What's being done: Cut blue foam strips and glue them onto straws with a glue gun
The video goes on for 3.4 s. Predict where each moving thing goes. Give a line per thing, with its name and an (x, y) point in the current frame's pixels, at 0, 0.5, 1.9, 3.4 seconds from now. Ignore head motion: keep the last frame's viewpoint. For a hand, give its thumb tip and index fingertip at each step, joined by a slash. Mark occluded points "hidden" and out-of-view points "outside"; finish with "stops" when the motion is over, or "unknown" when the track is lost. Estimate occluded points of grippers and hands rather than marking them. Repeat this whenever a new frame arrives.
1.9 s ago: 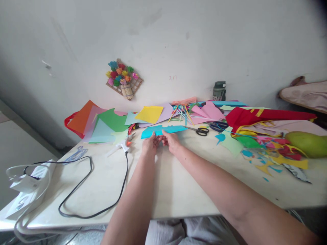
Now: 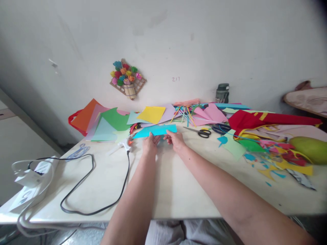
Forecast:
blue foam sheet: (156, 131) (155, 132) (158, 130) (164, 129)
left hand: (152, 133)/(153, 132) (151, 133)/(150, 133) (160, 132)/(156, 136) (156, 131)/(156, 133)
right hand: (166, 130)/(165, 135) (166, 133)/(165, 136) (162, 135)/(162, 139) (160, 135)/(160, 139)

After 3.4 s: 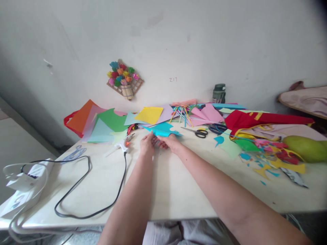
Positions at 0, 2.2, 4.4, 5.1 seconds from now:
blue foam sheet: (161, 129) (172, 135) (169, 137) (170, 139)
left hand: (153, 132)/(153, 133) (154, 140)/(155, 137) stops
right hand: (157, 136)/(157, 140) (177, 129)/(178, 126) (181, 126)/(185, 119) (160, 141)/(155, 136)

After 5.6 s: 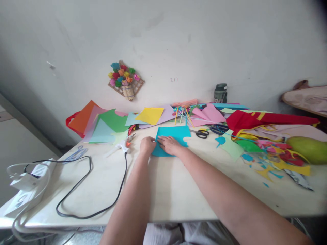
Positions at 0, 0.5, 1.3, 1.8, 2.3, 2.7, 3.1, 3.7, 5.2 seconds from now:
blue foam sheet: (172, 139) (171, 139) (169, 139) (170, 138) (170, 138) (171, 138) (171, 139) (171, 139) (159, 142)
left hand: (155, 143)/(155, 140) (155, 143)/(154, 139) (151, 143)/(152, 141) (154, 143)/(153, 143) (150, 144)/(152, 144) (153, 144)/(152, 144) (152, 145)/(152, 145) (151, 146)/(152, 145) (94, 131)/(101, 126)

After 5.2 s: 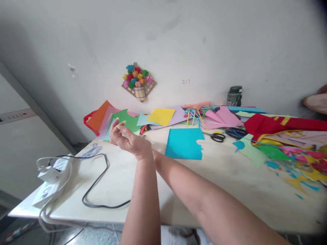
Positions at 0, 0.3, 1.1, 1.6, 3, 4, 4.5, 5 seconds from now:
white hot glue gun: hidden (148, 125) (181, 128) (178, 127) (174, 129) stops
left hand: (120, 128)/(126, 124) (120, 124)/(124, 119) (166, 143)/(165, 142) (164, 143)/(164, 142) (164, 144)/(166, 138) (164, 144)/(166, 139) (164, 145)/(166, 139) (163, 144)/(162, 143)

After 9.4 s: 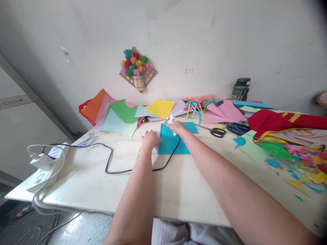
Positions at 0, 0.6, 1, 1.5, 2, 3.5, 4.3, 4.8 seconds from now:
right hand: (166, 124)/(170, 127) (168, 125)/(172, 127) (169, 126)/(173, 128) (170, 127)/(173, 129) (170, 129)/(174, 132) (169, 127)/(172, 129) (168, 126)/(171, 128) (168, 128)/(173, 131)

